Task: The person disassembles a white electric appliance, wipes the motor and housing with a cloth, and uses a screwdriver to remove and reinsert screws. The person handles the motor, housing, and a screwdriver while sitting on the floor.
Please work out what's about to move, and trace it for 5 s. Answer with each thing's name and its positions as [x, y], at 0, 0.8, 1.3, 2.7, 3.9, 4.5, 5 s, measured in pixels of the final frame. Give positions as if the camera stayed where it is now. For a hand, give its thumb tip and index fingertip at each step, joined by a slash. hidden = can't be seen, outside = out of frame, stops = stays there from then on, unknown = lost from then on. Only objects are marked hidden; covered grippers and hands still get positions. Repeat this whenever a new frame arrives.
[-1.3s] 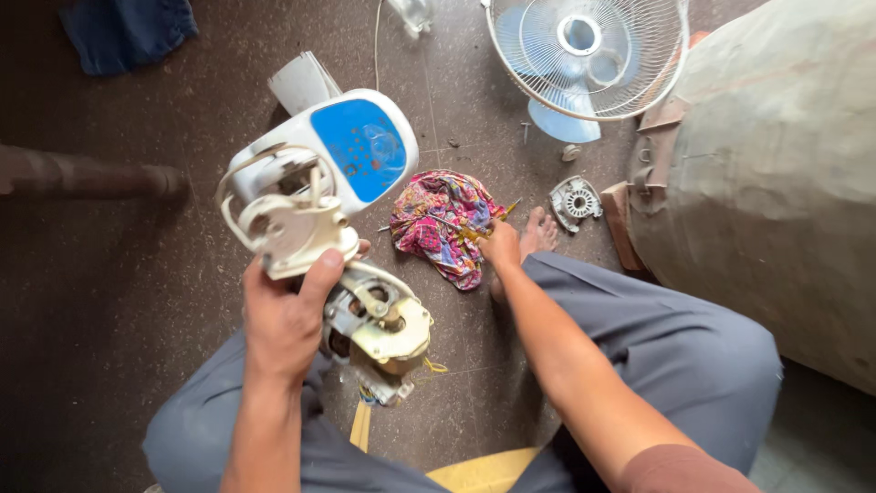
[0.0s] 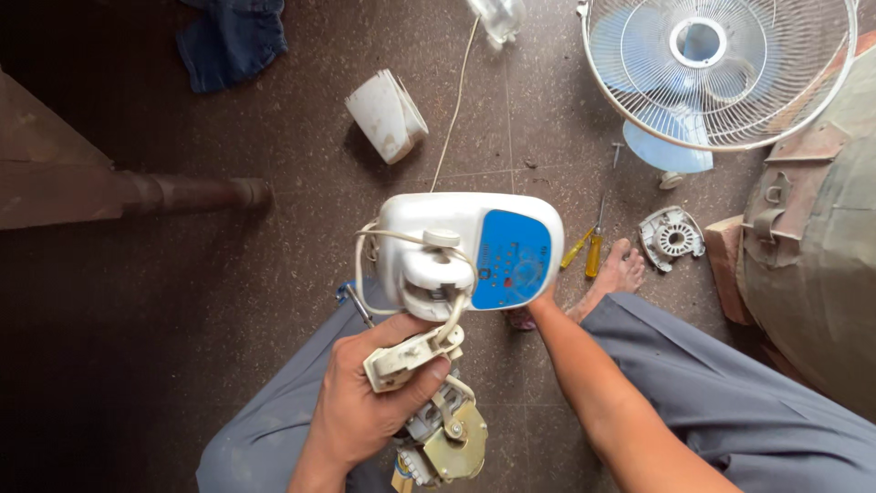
white and blue fan body with exposed motor: [445, 308] [425, 296] [430, 304] [426, 283] [445, 304] [464, 358] [460, 375]
pink patterned cloth: [520, 319] hidden hidden [590, 391] [588, 409] [561, 328] [530, 349]
left hand: [445, 363]/[444, 326] [439, 281]/[414, 271] [441, 292]/[420, 262] [432, 261]/[426, 244] [439, 281]/[443, 269] [490, 345]/[470, 338] [495, 367]/[472, 342]
right hand: [497, 260]/[514, 249] [588, 298]/[592, 235] [608, 377]/[598, 340] [587, 332]/[583, 332] [578, 406]/[548, 341] [559, 319]/[553, 297] [504, 338]/[500, 314]

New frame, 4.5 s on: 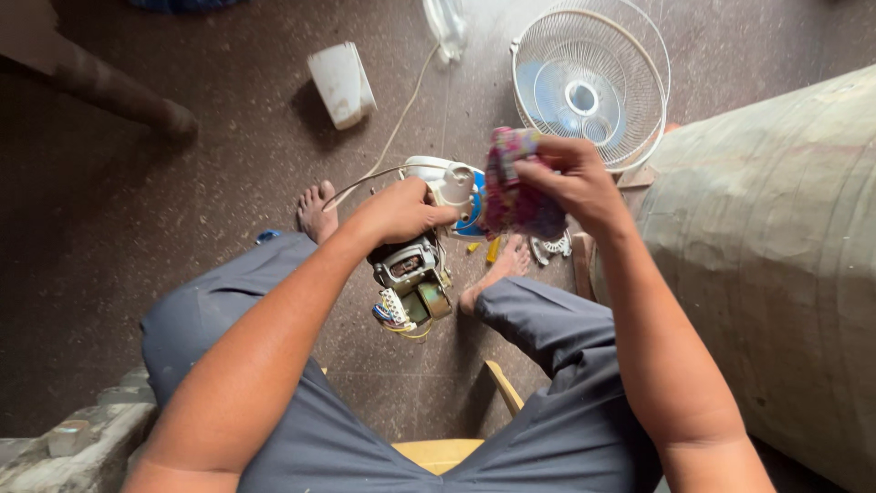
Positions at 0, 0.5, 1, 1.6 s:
white and blue fan body with exposed motor: [428, 236] [425, 246] [438, 252] [440, 249]
pink patterned cloth: [517, 189] [491, 208] [551, 186] [594, 169]
left hand: [455, 219]/[434, 224] [458, 233]/[436, 225] [465, 233]/[440, 243] [466, 240]/[444, 243]
right hand: [519, 174]/[513, 169] [474, 196]/[472, 182] [587, 137]/[583, 140] [608, 131]/[625, 106]

